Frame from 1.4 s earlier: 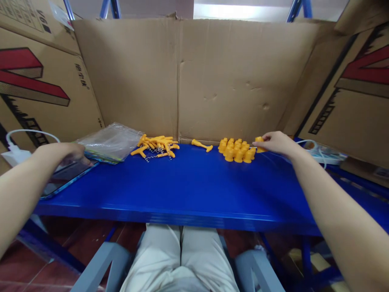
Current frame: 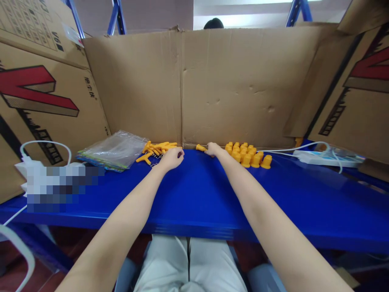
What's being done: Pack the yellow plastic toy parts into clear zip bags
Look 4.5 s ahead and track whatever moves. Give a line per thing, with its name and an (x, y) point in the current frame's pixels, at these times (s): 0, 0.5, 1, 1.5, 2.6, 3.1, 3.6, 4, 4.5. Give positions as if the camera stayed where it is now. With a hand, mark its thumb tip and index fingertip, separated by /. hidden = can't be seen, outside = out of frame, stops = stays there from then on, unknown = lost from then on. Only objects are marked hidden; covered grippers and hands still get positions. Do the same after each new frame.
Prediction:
yellow bell-shaped plastic sleeve: (201, 148) (198, 139) (200, 140) (204, 151) (204, 154) (216, 141) (227, 149) (225, 160) (225, 158)
yellow T-handle corkscrew: (209, 152) (205, 148) (188, 149) (188, 150) (189, 153) (190, 152) (161, 138) (160, 143) (158, 145)
left hand: (180, 156)/(183, 157) (184, 154)/(186, 154) (190, 153)/(191, 149) (183, 152)/(186, 145) (185, 156)/(186, 151) (187, 158)/(186, 159) (164, 148)/(168, 140) (165, 152)/(165, 143) (166, 153)/(162, 145)
right hand: (206, 153)/(207, 150) (202, 149)/(202, 147) (190, 145)/(191, 144) (200, 154)/(201, 152) (201, 156)/(201, 153) (217, 141)/(213, 139) (225, 152)/(227, 150) (224, 159)/(225, 152) (221, 163)/(224, 151)

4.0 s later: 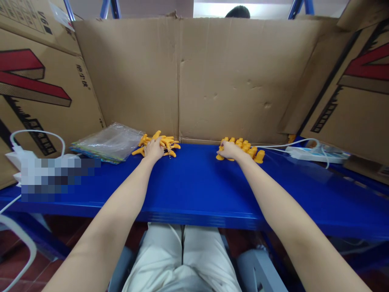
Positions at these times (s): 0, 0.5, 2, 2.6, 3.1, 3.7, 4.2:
yellow bell-shaped plastic sleeve: (220, 154) (220, 153) (205, 152) (199, 152) (204, 151) (202, 150) (200, 151)
yellow T-handle corkscrew: (156, 136) (155, 139) (183, 153) stops
left hand: (161, 146)/(162, 137) (163, 147)/(159, 139) (180, 154)/(181, 152) (185, 154)/(185, 153) (185, 153)/(185, 152) (185, 151)/(187, 146) (184, 153)/(184, 149)
right hand: (219, 153)/(221, 147) (216, 157)/(219, 146) (208, 154)/(204, 151) (201, 156)/(197, 150) (206, 154)/(203, 150) (201, 154)/(196, 149) (203, 155)/(201, 148)

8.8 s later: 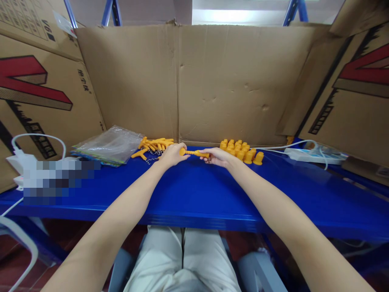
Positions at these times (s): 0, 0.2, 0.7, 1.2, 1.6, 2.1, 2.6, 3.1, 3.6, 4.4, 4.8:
yellow bell-shaped plastic sleeve: (202, 153) (202, 153) (204, 151) (210, 150) (219, 147) (221, 147) (222, 150) hidden hidden hidden hidden
yellow T-handle corkscrew: (187, 152) (187, 152) (195, 150) (203, 148) (213, 146) (215, 145) stops
yellow bell-shaped plastic sleeve: hidden hidden hidden hidden hidden hidden hidden (218, 158) (206, 155) stops
yellow T-handle corkscrew: hidden hidden hidden hidden hidden hidden hidden (162, 142) (164, 142) (173, 144) (182, 152)
left hand: (188, 156)/(186, 151) (188, 155)/(186, 151) (187, 156)/(187, 142) (185, 155)/(186, 150) (185, 156)/(186, 152) (185, 157)/(186, 153) (182, 154)/(184, 153) (169, 152)/(168, 149) (169, 152)/(170, 149) (174, 147)/(175, 144) (179, 152)/(179, 151)
right hand: (199, 152)/(197, 152) (199, 152)/(197, 152) (201, 152)/(197, 149) (209, 154)/(205, 154) (215, 151)/(211, 152) (214, 152)/(212, 151) (229, 145)/(228, 141) (216, 155)/(219, 155) (201, 160)/(207, 158) (206, 157)/(203, 153) (206, 156)/(203, 154)

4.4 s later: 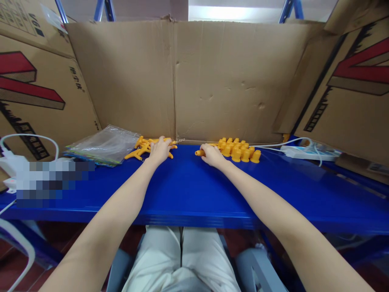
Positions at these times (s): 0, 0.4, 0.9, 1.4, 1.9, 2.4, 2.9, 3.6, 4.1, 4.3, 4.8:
yellow T-handle corkscrew: (170, 143) (179, 151) (182, 152) stops
left hand: (171, 146)/(172, 144) (176, 151)/(176, 150) (179, 153)/(178, 151) (177, 153)/(176, 149) (182, 152)/(179, 147) (179, 155)/(179, 151) (179, 156)/(178, 151) (183, 156)/(180, 151) stops
right hand: (203, 156)/(200, 152) (203, 155)/(200, 152) (201, 156)/(198, 152) (201, 155)/(199, 152) (198, 155)/(195, 150) (196, 156)/(191, 151) (196, 155)/(197, 153) (200, 141)/(202, 158) (198, 156)/(199, 149) (197, 151)/(199, 152) (201, 141)/(201, 156)

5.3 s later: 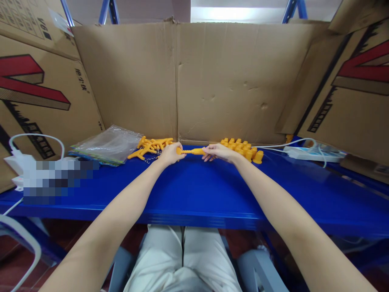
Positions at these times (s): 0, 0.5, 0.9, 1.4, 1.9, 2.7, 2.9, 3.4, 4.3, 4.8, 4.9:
yellow bell-shaped plastic sleeve: (199, 152) (199, 152) (198, 151) (198, 152) (199, 152) (198, 152) (199, 148) (217, 140) (215, 147) stops
yellow T-handle corkscrew: (184, 151) (183, 151) (183, 151) (184, 152) (184, 151) (184, 151) (184, 150) (208, 137) (212, 143) stops
left hand: (185, 155)/(182, 151) (185, 155)/(182, 151) (185, 155)/(182, 151) (186, 155)/(183, 151) (185, 155)/(182, 151) (185, 155)/(182, 151) (186, 156)/(184, 144) (184, 155)/(183, 143) (184, 156)/(185, 147) stops
right hand: (200, 149)/(203, 154) (202, 143)/(202, 158) (200, 152)/(201, 154) (201, 145)/(202, 158) (201, 144)/(202, 157) (200, 149)/(199, 152) (202, 146)/(201, 145) (213, 142)/(212, 137) (213, 152)/(210, 151) (230, 150)/(225, 149) (231, 150)/(224, 149)

